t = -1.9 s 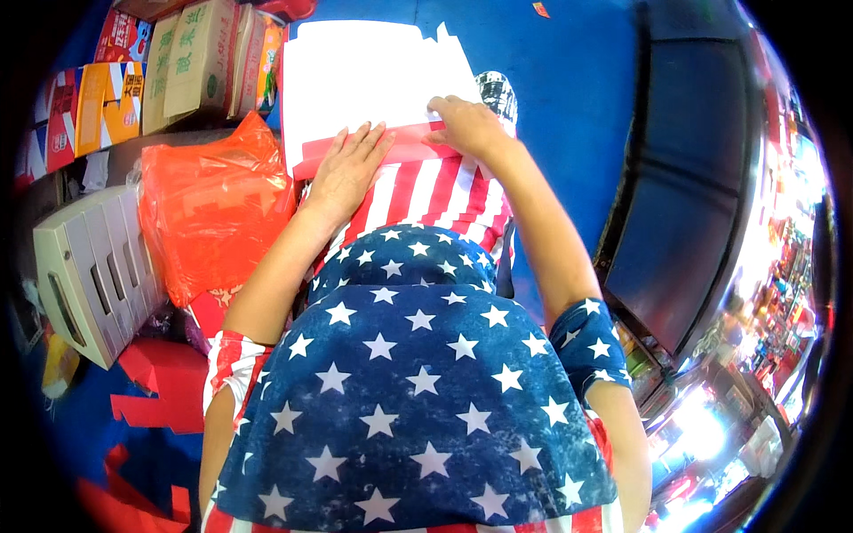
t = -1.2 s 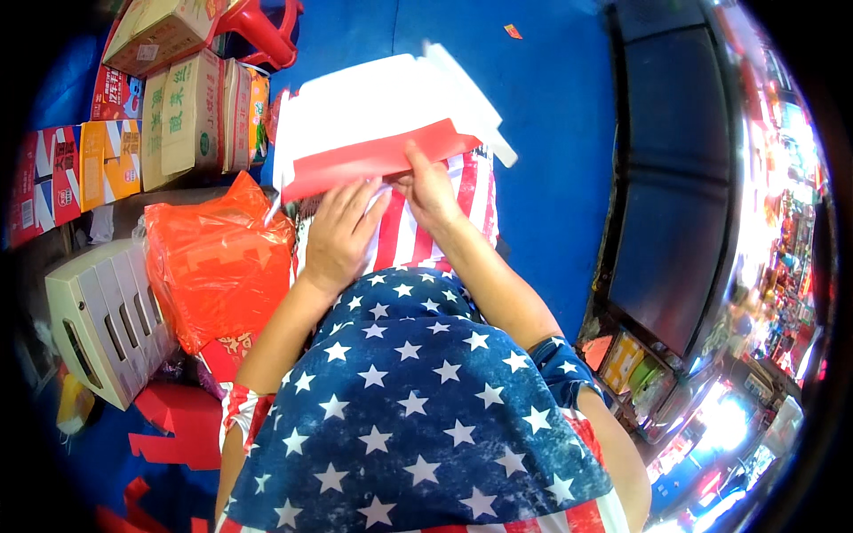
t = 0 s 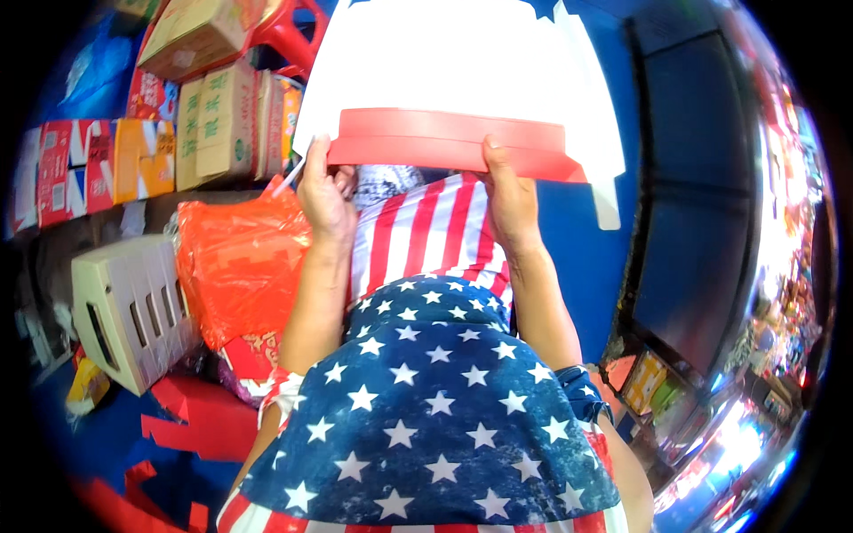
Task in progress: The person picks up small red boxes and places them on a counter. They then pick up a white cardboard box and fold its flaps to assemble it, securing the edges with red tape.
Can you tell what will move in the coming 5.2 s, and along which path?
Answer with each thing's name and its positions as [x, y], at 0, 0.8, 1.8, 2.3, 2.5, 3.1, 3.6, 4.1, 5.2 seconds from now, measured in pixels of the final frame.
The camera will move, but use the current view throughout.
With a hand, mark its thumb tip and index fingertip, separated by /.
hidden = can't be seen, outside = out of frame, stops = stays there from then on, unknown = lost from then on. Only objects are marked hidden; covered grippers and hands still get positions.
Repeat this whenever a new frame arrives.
red and white cardboard box blank: [453, 73] [415, 65] [437, 147] [438, 173] [441, 174] [433, 181] [434, 181] [432, 182] [516, 89]
left hand: [313, 140]/[338, 159] [355, 137]/[381, 162] [418, 209]/[425, 230] [392, 249]/[395, 221] [392, 254]/[403, 229] [394, 258]/[393, 236] [394, 259]/[389, 237] [419, 262]/[434, 238] [368, 192]/[356, 158]
right hand: [494, 138]/[463, 140] [525, 135]/[491, 132] [440, 192]/[445, 189] [429, 222]/[440, 236] [426, 228]/[429, 227] [447, 259]/[447, 234] [448, 262]/[450, 246] [445, 260]/[448, 243] [556, 121]/[545, 116]

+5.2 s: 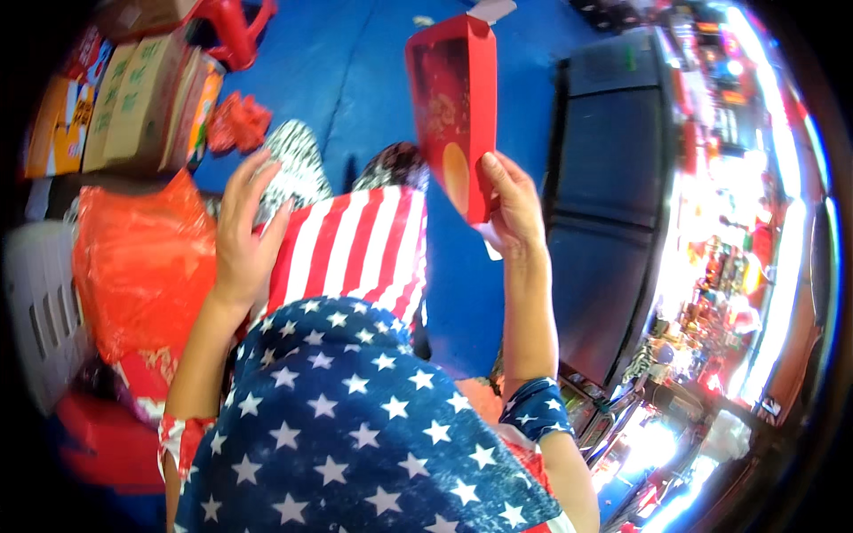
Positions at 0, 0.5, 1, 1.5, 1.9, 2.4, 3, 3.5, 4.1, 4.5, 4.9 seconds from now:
red and white cardboard box blank: [453, 117] [474, 116] [356, 154] [367, 185] [342, 183] [328, 191] [318, 190] [336, 167] [353, 173] [338, 178] [328, 171]
left hand: [282, 203]/[276, 164] [293, 208]/[295, 174] [284, 157]/[287, 71] [280, 205]/[313, 177] [309, 253]/[315, 222] [303, 267]/[307, 253] [319, 273]/[309, 264] [395, 244]/[389, 236] [322, 333]/[339, 317] [287, 244]/[297, 232] [273, 245]/[279, 237]
right hand: [487, 156]/[473, 147] [512, 176]/[490, 169] [458, 245]/[444, 208] [463, 228]/[462, 176] [424, 267]/[422, 215] [421, 260]/[417, 213] [417, 257]/[412, 217] [235, 243]/[256, 180] [317, 251]/[315, 243] [354, 263]/[347, 244] [388, 251]/[383, 241]

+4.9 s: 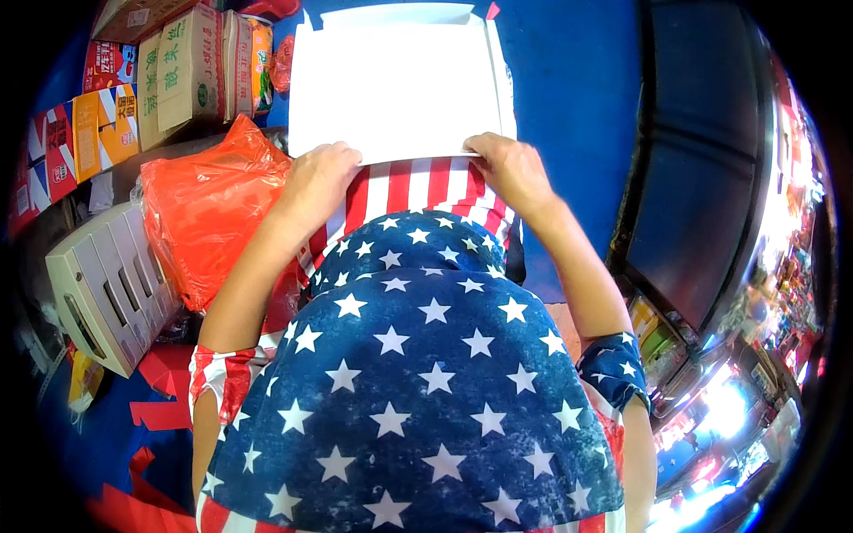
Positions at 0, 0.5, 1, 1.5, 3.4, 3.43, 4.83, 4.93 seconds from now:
red and white cardboard box blank: [397, 83] [390, 72] [389, 72] [394, 76] [392, 82] [391, 83] [346, 118] [339, 119]
left hand: [349, 168]/[355, 159] [360, 152]/[366, 99] [408, 167]/[402, 117] [406, 162]/[385, 111] [475, 156]/[482, 139] [474, 156]/[479, 140] [449, 195]/[450, 169] [443, 197]/[436, 170]
right hand: [479, 161]/[472, 150] [463, 140]/[469, 110] [398, 171]/[401, 125] [448, 154]/[467, 114] [503, 114]/[498, 104] [501, 117]/[496, 104] [448, 187]/[452, 172] [444, 187]/[448, 175]

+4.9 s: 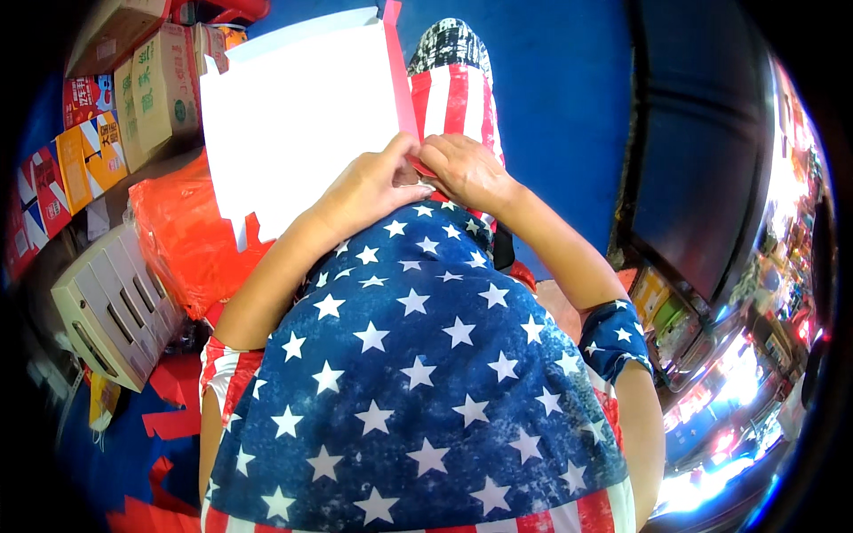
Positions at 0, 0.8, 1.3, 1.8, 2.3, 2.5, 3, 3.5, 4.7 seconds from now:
red and white cardboard box blank: [309, 117] [296, 119] [306, 102] [391, 27] [382, 44] [391, 42] [392, 41] [378, 34] [399, 34]
left hand: [423, 183]/[413, 156] [407, 162]/[391, 145] [370, 133]/[377, 116] [386, 77]/[412, 49] [410, 103]/[429, 83] [427, 106]/[439, 82] [428, 121]/[434, 77] [419, 112]/[420, 85] [460, 126]/[461, 124]
right hand: [424, 173]/[426, 159] [417, 167]/[413, 159] [386, 144]/[369, 140] [434, 108]/[438, 49] [447, 122]/[448, 66] [463, 114]/[462, 67] [456, 104]/[460, 71] [453, 113]/[452, 77] [477, 121]/[502, 85]

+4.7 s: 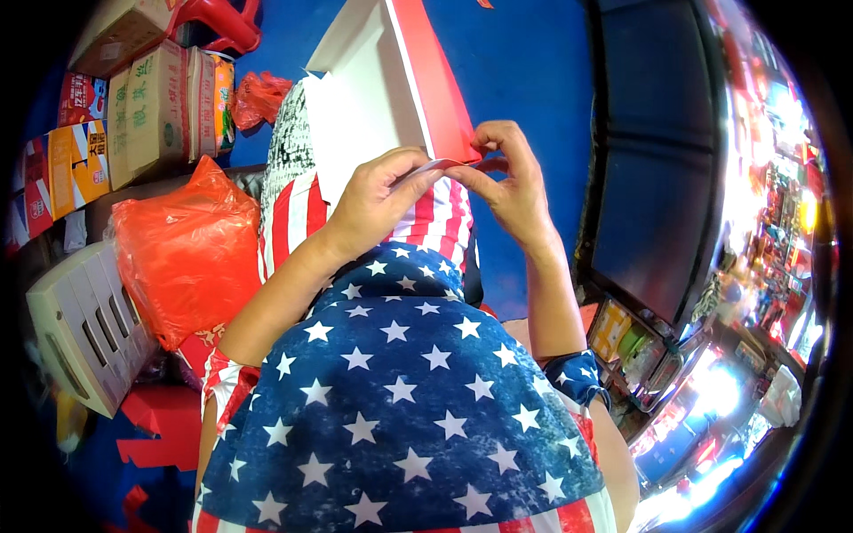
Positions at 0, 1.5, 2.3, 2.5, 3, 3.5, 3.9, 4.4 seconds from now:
red and white cardboard box blank: [386, 91] [413, 142] [413, 148] stops
left hand: [434, 177]/[434, 175] [452, 230]/[438, 226] [446, 235]/[454, 216] [440, 235]/[442, 217] [420, 242]/[426, 234] [421, 238]/[427, 231] [420, 239]/[426, 233] [422, 237]/[444, 225]
right hand: [448, 172]/[471, 140] [475, 224]/[470, 200] [470, 218]/[462, 199] [466, 223]/[460, 202] [458, 224]/[458, 203] [451, 223]/[453, 205] [457, 227]/[456, 210] [463, 222]/[448, 203]

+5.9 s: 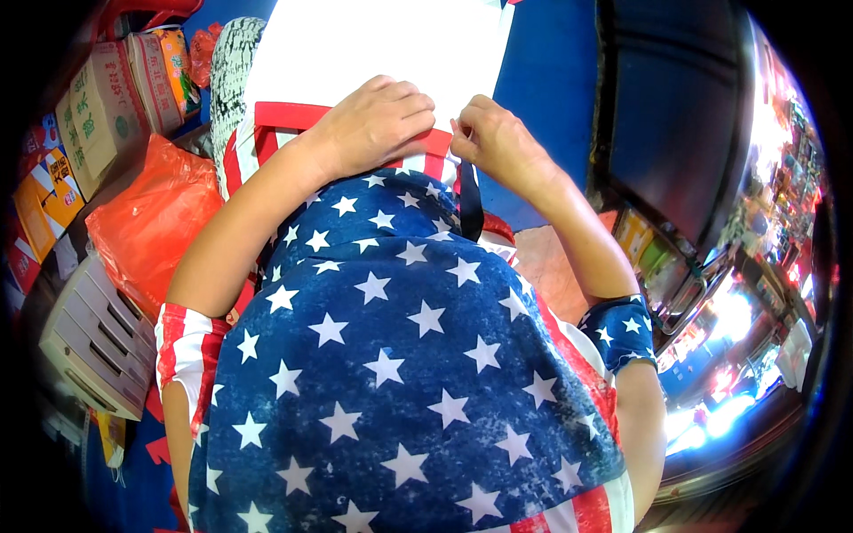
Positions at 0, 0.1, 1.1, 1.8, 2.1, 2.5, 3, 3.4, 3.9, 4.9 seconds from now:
red and white cardboard box blank: [384, 51] [383, 51] [381, 42] [380, 40] [381, 38] [384, 37] [384, 36] [374, 28] [373, 34] [344, 66]
left hand: [418, 142]/[426, 122] [413, 146]/[423, 124] [421, 133]/[424, 116] [421, 130]/[428, 108] [423, 127]/[429, 92] [420, 124]/[420, 91] [422, 125]/[426, 97] [421, 115]/[414, 97] [347, 114]/[341, 102] [288, 173]/[296, 157]
right hand: [458, 135]/[468, 135] [459, 134]/[469, 135] [455, 113]/[466, 117] [451, 111]/[465, 110] [451, 101]/[469, 106] [460, 101]/[475, 106] [462, 98]/[473, 100] [445, 115]/[440, 100] [441, 112]/[436, 114] [409, 143]/[405, 138]

